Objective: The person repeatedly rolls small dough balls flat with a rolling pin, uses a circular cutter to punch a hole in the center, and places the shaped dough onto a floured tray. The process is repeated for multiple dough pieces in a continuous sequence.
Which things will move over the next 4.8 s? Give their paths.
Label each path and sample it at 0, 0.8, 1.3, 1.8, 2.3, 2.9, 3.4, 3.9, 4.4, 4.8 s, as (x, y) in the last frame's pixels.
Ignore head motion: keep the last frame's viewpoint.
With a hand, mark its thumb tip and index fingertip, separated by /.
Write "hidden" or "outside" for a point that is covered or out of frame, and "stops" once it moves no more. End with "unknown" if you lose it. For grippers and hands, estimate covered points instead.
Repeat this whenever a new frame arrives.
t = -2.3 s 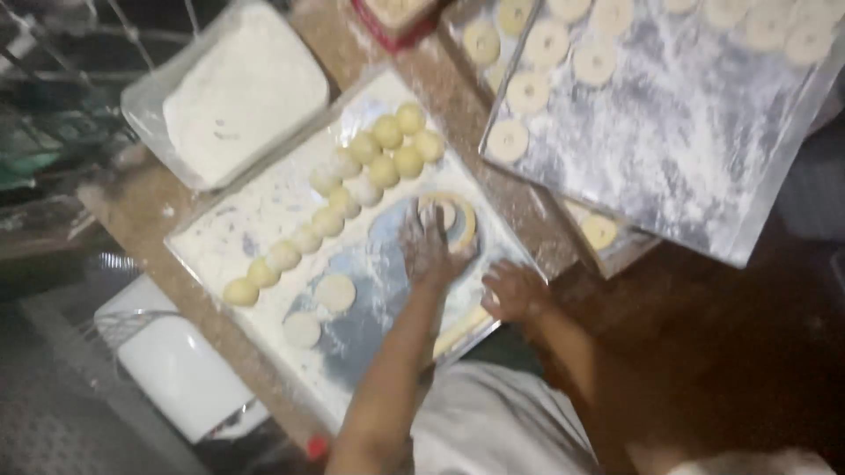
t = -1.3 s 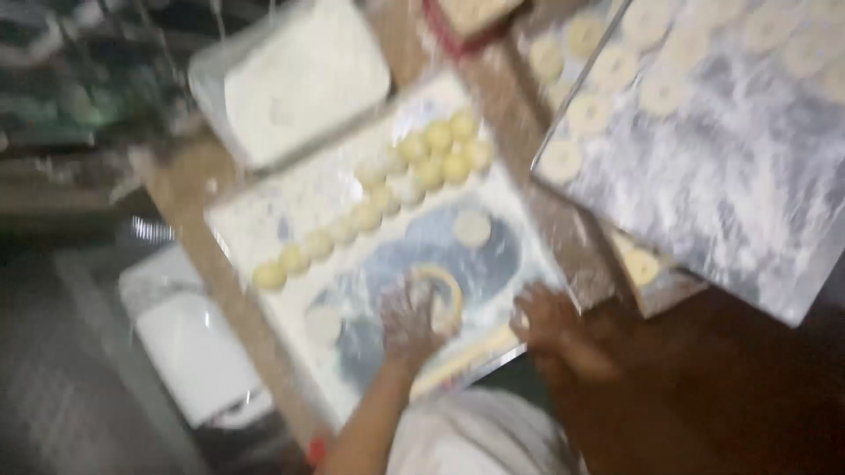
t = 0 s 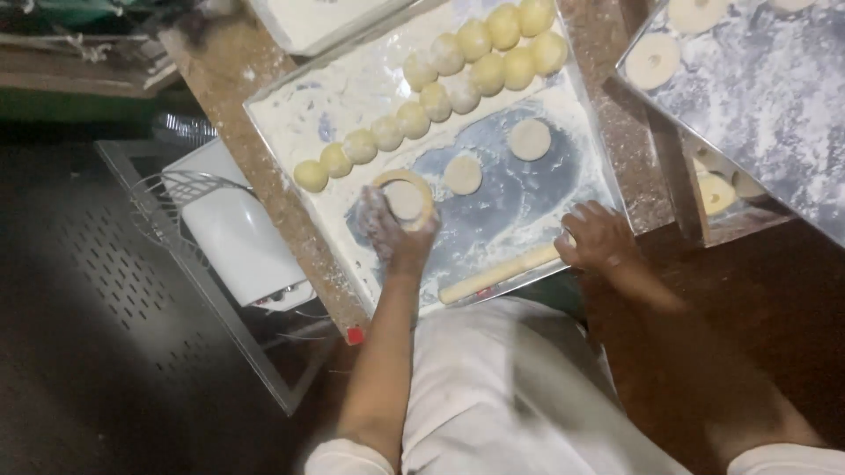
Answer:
wooden ring cutter: (403, 199) (402, 215) (391, 295) stops
small red hole cutter: (485, 290) (485, 290) (480, 304) (463, 302) (392, 262) (396, 237) (396, 220) (440, 215) (465, 188) (474, 178)
left hand: (438, 223)/(385, 197) (441, 210)/(367, 201) (427, 306)/(404, 282) (453, 291)/(466, 285) (393, 255)/(406, 249) (391, 228)/(402, 227) (395, 220)/(403, 219) (439, 207)/(449, 207) (474, 183)/(479, 185) (480, 173)/(490, 175)
right hand: (557, 239)/(567, 233) (551, 240)/(561, 237) (483, 300)/(498, 287) (474, 289)/(484, 279) (495, 297)/(501, 285) (495, 296)/(502, 279) (497, 287)/(502, 270) (560, 223)/(571, 230) (567, 223)/(576, 232) (572, 223)/(579, 233)

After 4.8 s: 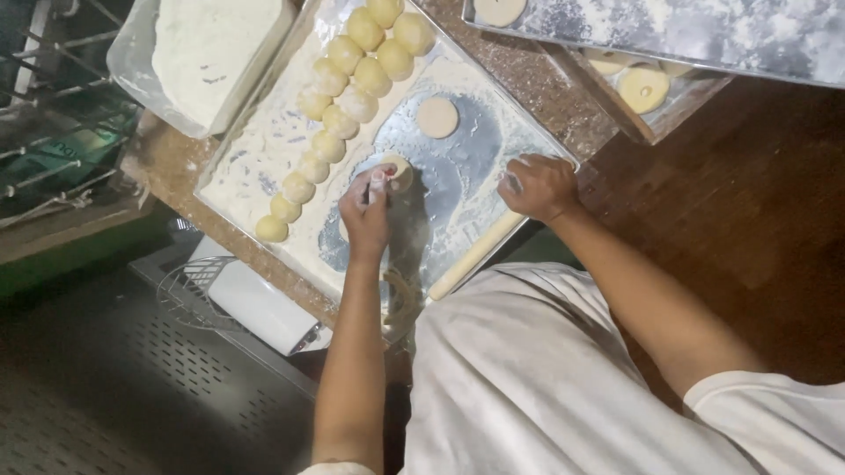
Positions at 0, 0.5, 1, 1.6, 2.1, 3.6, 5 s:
small red hole cutter: (384, 175) (435, 121) (430, 178) (451, 241) stops
flat dough disc: (437, 117) (437, 117) (437, 117) (450, 167) outside outside outside
flat dough disc: (395, 173) (395, 173) (395, 173) (403, 192) (399, 211) outside outside
flat dough disc: (347, 228) (347, 228) (347, 228) (347, 228) (347, 228) (347, 228) (337, 254)
left hand: (377, 171)/(392, 168) (435, 115)/(445, 116) (437, 166)/(448, 164) (412, 197)/(394, 187) (402, 199)/(393, 195) (389, 232)/(375, 227) (335, 266)/(319, 242)
right hand: (504, 174)/(516, 181) (507, 174)/(520, 179) (465, 141)/(480, 113) (457, 177)/(448, 166) outside outside (381, 234)/(371, 231)

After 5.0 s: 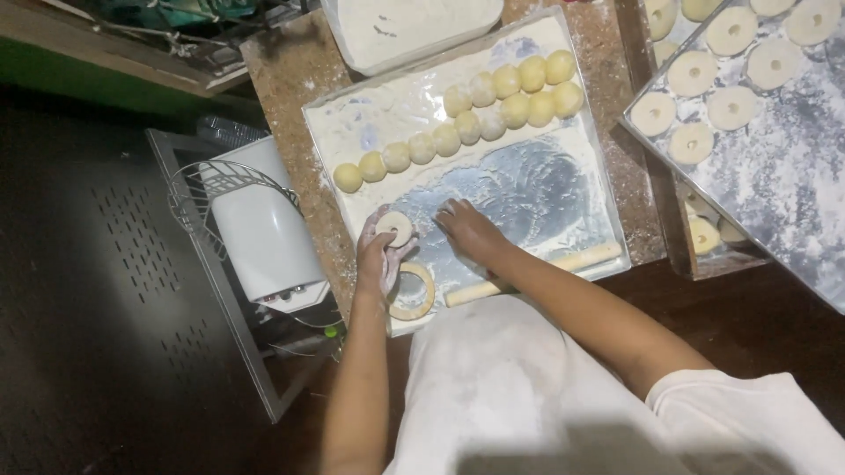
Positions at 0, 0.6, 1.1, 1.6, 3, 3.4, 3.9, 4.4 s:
flat dough disc: (393, 230) (381, 237) (436, 228) (708, 125) (694, 132) stops
small dough piece: (458, 100) (458, 100) (458, 100) (458, 100) (458, 100) (446, 112) (406, 77) (389, 42)
small dough piece: (482, 90) (482, 90) (482, 90) (482, 90) (482, 90) (477, 102) (468, 47) (451, 6)
left hand: (396, 238)/(387, 210) (371, 233)/(372, 221) (438, 229)/(435, 216) (615, 153)/(594, 125) (441, 138)/(424, 119) (469, 117)/(447, 97) (405, 61)/(399, 60) (391, 7)/(386, 16)
right hand: (447, 233)/(439, 226) (454, 180)/(454, 173) outside (756, 90)/(730, 92) (571, 116)/(571, 92) (483, 120)/(477, 85) (460, 54)/(452, 26) outside

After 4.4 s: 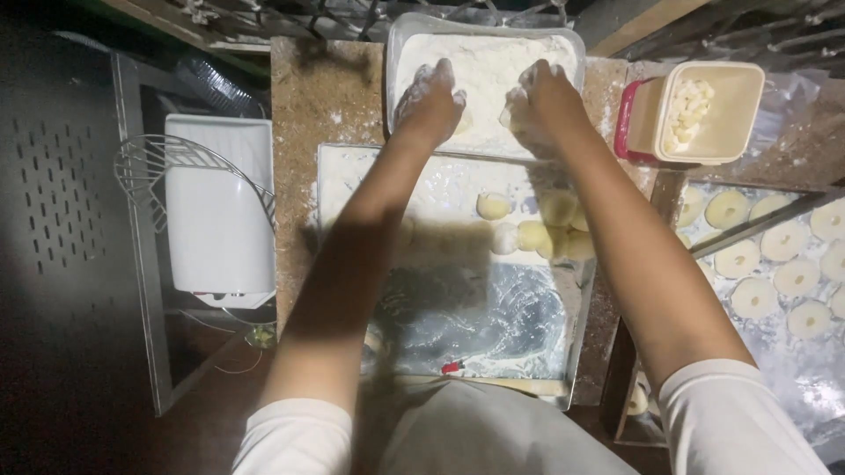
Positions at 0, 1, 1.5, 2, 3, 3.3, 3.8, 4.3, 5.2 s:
small dough piece: (446, 116) (436, 245) (425, 265) (415, 286) (398, 289) (405, 297) (382, 312) (399, 311) (406, 311)
small dough piece: (523, 112) (524, 251) (492, 295) (492, 295) (492, 295) (492, 295) (491, 298) (497, 311) (506, 302)
small dough piece: (492, 206) (492, 206) (490, 193) (481, 86) (489, 106) (492, 233) (435, 320) (451, 313) (458, 300)
left hand: (464, 89)/(455, 89) (449, 244)/(462, 225) (444, 246)/(437, 213) (404, 254)/(393, 220) (410, 277)/(406, 245) (427, 311)/(432, 286) (420, 349)/(425, 307) (454, 336)/(468, 314) (407, 344)/(420, 308)
right hand: (515, 93)/(522, 88) (504, 260)/(511, 245) (480, 222)/(484, 190) (476, 93)/(482, 76) (488, 122)/(479, 104) (464, 239)/(476, 223) (499, 328)/(485, 296) (499, 330)/(499, 304) (505, 325)/(508, 296)

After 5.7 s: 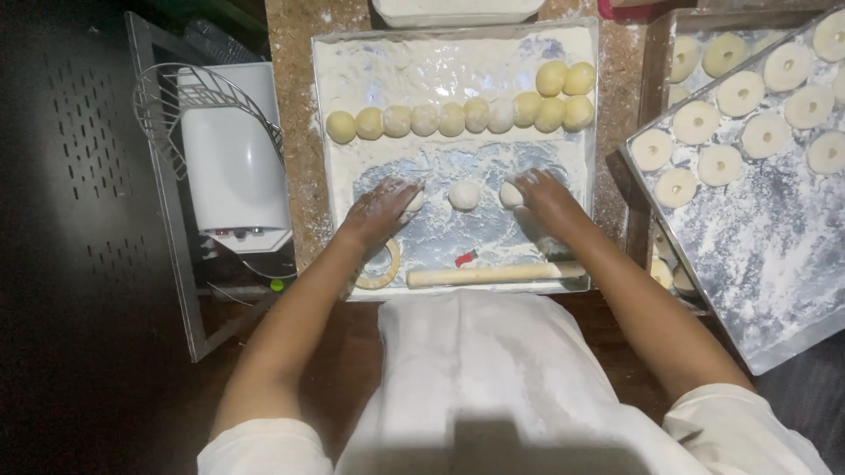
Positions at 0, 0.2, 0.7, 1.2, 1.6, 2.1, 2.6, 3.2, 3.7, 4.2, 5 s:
wooden rolling pin: (495, 274) (495, 274) (495, 274) (490, 274) (471, 216) (473, 195) (473, 219) (478, 177) (481, 169) (481, 215) (474, 266)
left hand: (412, 217)/(419, 190) (415, 215)/(423, 188) (416, 213)/(422, 187) (407, 262)/(394, 237) (424, 212)/(413, 213) (434, 179)/(427, 150) (432, 211)/(419, 163) (456, 175)/(430, 116) (464, 148)/(428, 94) (460, 243)/(434, 195) (406, 199)/(396, 189)
right hand: (520, 215)/(516, 184) (518, 213)/(514, 182) (518, 216)/(520, 180) (543, 292)/(543, 263) (524, 217)/(532, 202) (505, 185)/(521, 157) (500, 208)/(532, 170) (504, 167)/(540, 134) (512, 142)/(550, 112) (514, 228)/(540, 187) (475, 200)/(475, 176)

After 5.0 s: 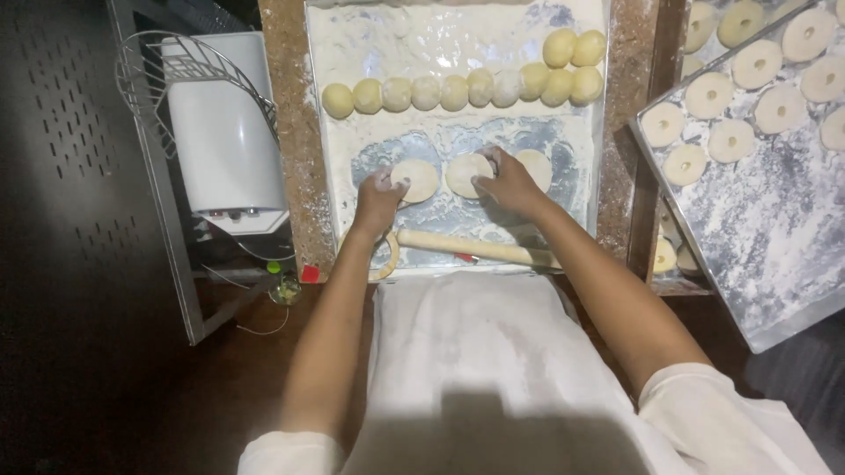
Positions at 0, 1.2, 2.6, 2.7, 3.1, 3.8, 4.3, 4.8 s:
wooden ring cutter: (374, 256) (374, 256) (373, 231) (371, 239) (398, 162) (395, 130) (411, 173) (402, 143)
wooden rolling pin: (478, 248) (493, 246) (475, 226) (478, 237) (495, 237) stops
small dough piece: (415, 179) (412, 169) (412, 169) (412, 169) (412, 169) (395, 132) (410, 180) (400, 141)
small dough piece: (532, 170) (530, 172) (538, 151) stops
small dough piece: (469, 175) (480, 158) stops
left hand: (408, 179)/(397, 168) (438, 247)/(441, 231) (409, 252)/(367, 210) (401, 257)/(364, 218) (435, 197)/(396, 145) (426, 168)/(388, 140) (438, 160)/(380, 125) (433, 178)/(380, 144)
right hand: (479, 180)/(479, 154) (540, 175)/(548, 152) (524, 239)/(539, 206) (523, 230)/(531, 206) (535, 234)/(540, 215) (531, 229)/(540, 211) (543, 226)/(547, 206) (543, 241)/(542, 217)

